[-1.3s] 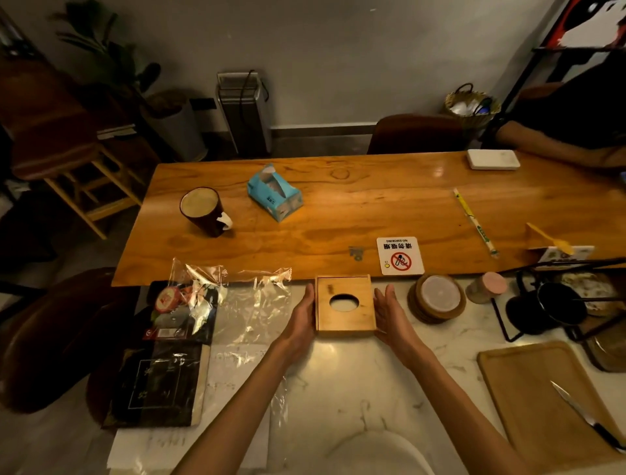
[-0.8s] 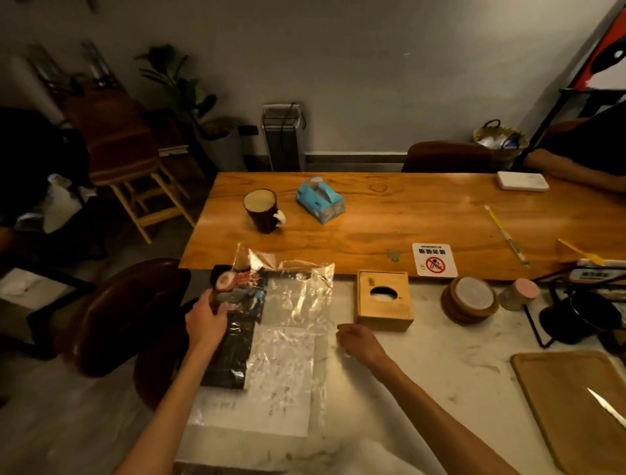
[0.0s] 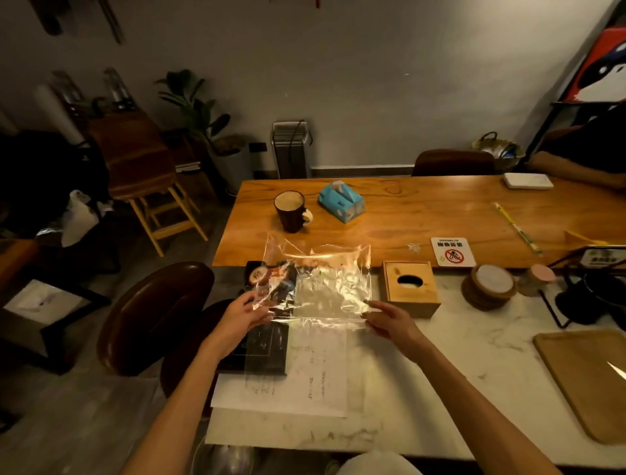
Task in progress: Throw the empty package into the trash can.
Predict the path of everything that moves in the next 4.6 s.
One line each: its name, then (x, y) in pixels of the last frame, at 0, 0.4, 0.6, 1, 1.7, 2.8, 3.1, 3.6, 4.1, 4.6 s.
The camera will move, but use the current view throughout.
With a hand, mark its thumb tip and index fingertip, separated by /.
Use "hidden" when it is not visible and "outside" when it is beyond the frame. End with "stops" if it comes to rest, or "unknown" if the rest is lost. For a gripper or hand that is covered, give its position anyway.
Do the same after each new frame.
clear plastic tissue package: (315, 286) (345, 221) (356, 200) (241, 244) outside outside outside outside outside outside
left hand: (267, 311)/(268, 297) (294, 235)/(297, 217) (298, 220)/(304, 202) (171, 327)/(180, 305) outside outside outside outside unknown
right hand: (369, 317)/(365, 306) (407, 244)/(402, 225) (422, 225)/(417, 202) (319, 248)/(313, 250) outside outside outside outside outside outside

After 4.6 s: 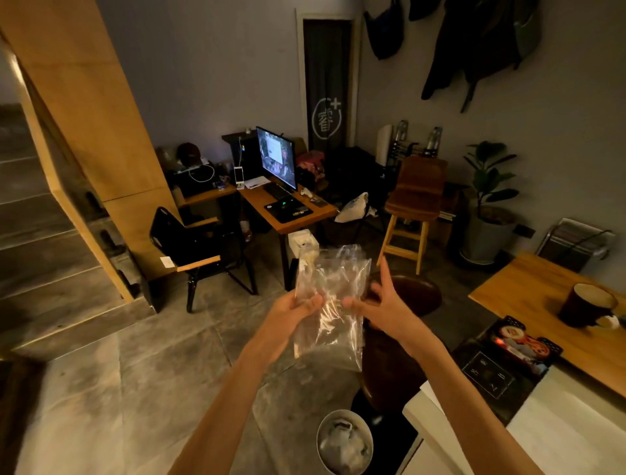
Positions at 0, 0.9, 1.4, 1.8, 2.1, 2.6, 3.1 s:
clear plastic tissue package: (333, 307) (371, 356) (333, 375) (298, 335) (313, 387) (339, 433) (347, 443)
left hand: (322, 301)/(324, 298) (334, 351)/(350, 339) (328, 376)/(326, 364) (289, 344)/(299, 343) (300, 414)/(311, 401) (318, 433)/(319, 428) (326, 434)/(327, 420)
right hand: (341, 300)/(378, 256) (391, 332)/(384, 330) (355, 343)/(335, 323) (288, 344)/(302, 341) (305, 385)/(321, 390) (347, 430)/(352, 423) (326, 445)/(342, 433)

